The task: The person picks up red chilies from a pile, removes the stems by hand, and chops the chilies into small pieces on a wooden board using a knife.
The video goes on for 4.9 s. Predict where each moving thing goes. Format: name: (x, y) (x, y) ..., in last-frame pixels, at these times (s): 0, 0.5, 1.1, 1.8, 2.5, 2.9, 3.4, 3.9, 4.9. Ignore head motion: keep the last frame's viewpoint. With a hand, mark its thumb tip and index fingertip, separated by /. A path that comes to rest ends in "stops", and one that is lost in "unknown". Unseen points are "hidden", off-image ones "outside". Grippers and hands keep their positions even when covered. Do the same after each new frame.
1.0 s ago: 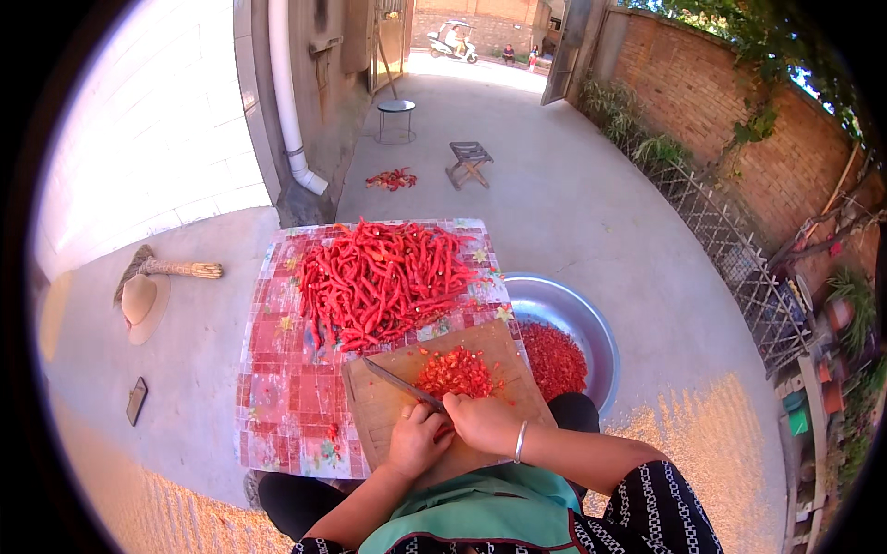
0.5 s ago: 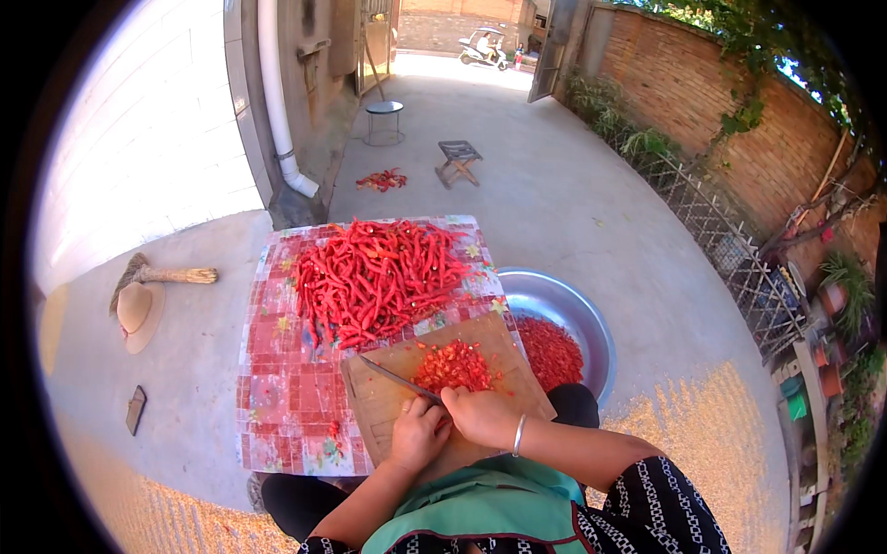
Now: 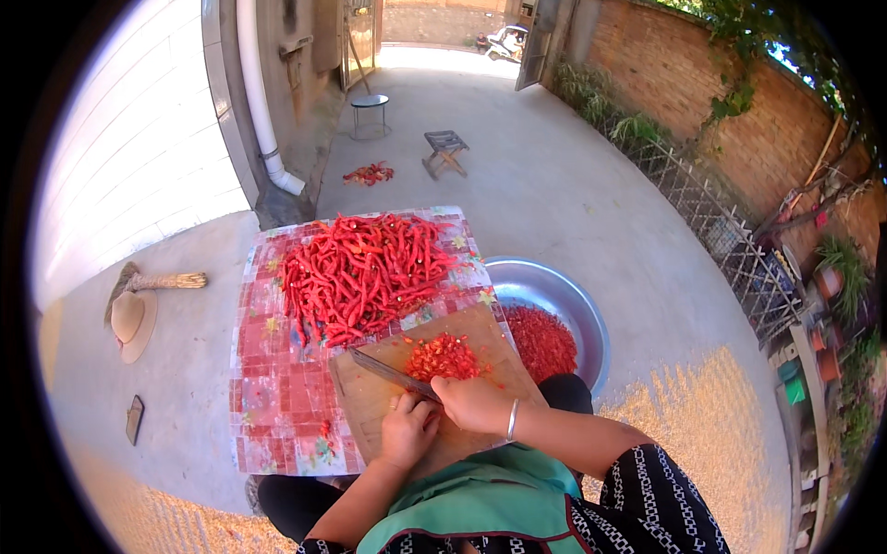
steel cleaver: (396, 375) (409, 366) (431, 351) (416, 375) (412, 369) (428, 385) (427, 385) (399, 374) (401, 373)
small bunch of red chilies: (431, 417) (437, 409) (445, 399) (444, 398) (440, 402) (441, 404) (440, 405) stops
heap of chopped chili pieces: (443, 359) (443, 359) (458, 344) (455, 350) stops
right hand: (443, 400)/(445, 392) (452, 384)/(451, 375) (478, 378)/(478, 367) (484, 398)/(480, 388) (469, 393)/(467, 385) (484, 405)/(482, 396) (479, 401)/(479, 389) (457, 396)/(455, 389) (456, 400)/(458, 393)

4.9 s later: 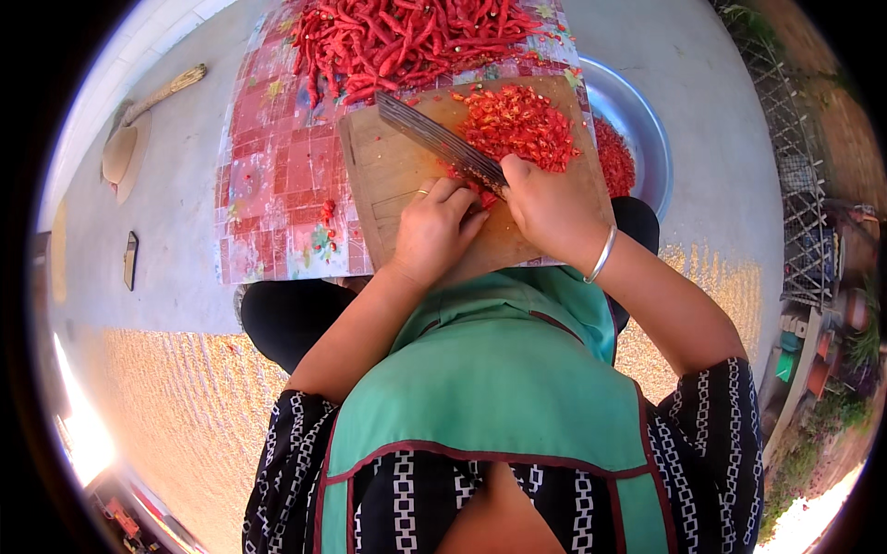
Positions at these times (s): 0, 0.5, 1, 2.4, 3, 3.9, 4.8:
steel cleaver: (443, 143) (451, 141) (427, 129) (411, 139) (435, 184) (426, 198) (546, 107)
small bunch of red chilies: (481, 202) (480, 207) (474, 213) (464, 224) (461, 227) hidden hidden
heap of chopped chili pieces: (520, 125) (520, 125) (520, 125) (520, 125) (520, 125) (512, 145) (633, 146)
left hand: (480, 217)/(473, 205) (478, 217)/(476, 206) (475, 221)/(474, 210) (464, 230)/(462, 217) (450, 230)/(448, 219) (395, 211)/(377, 189) (452, 65)/(443, 52)
right hand: (513, 194)/(518, 184) (516, 199)/(521, 188) (498, 190)/(503, 176) (481, 194)/(488, 180) (509, 220)/(511, 205) (484, 235)/(493, 218) (588, 198)/(584, 153)

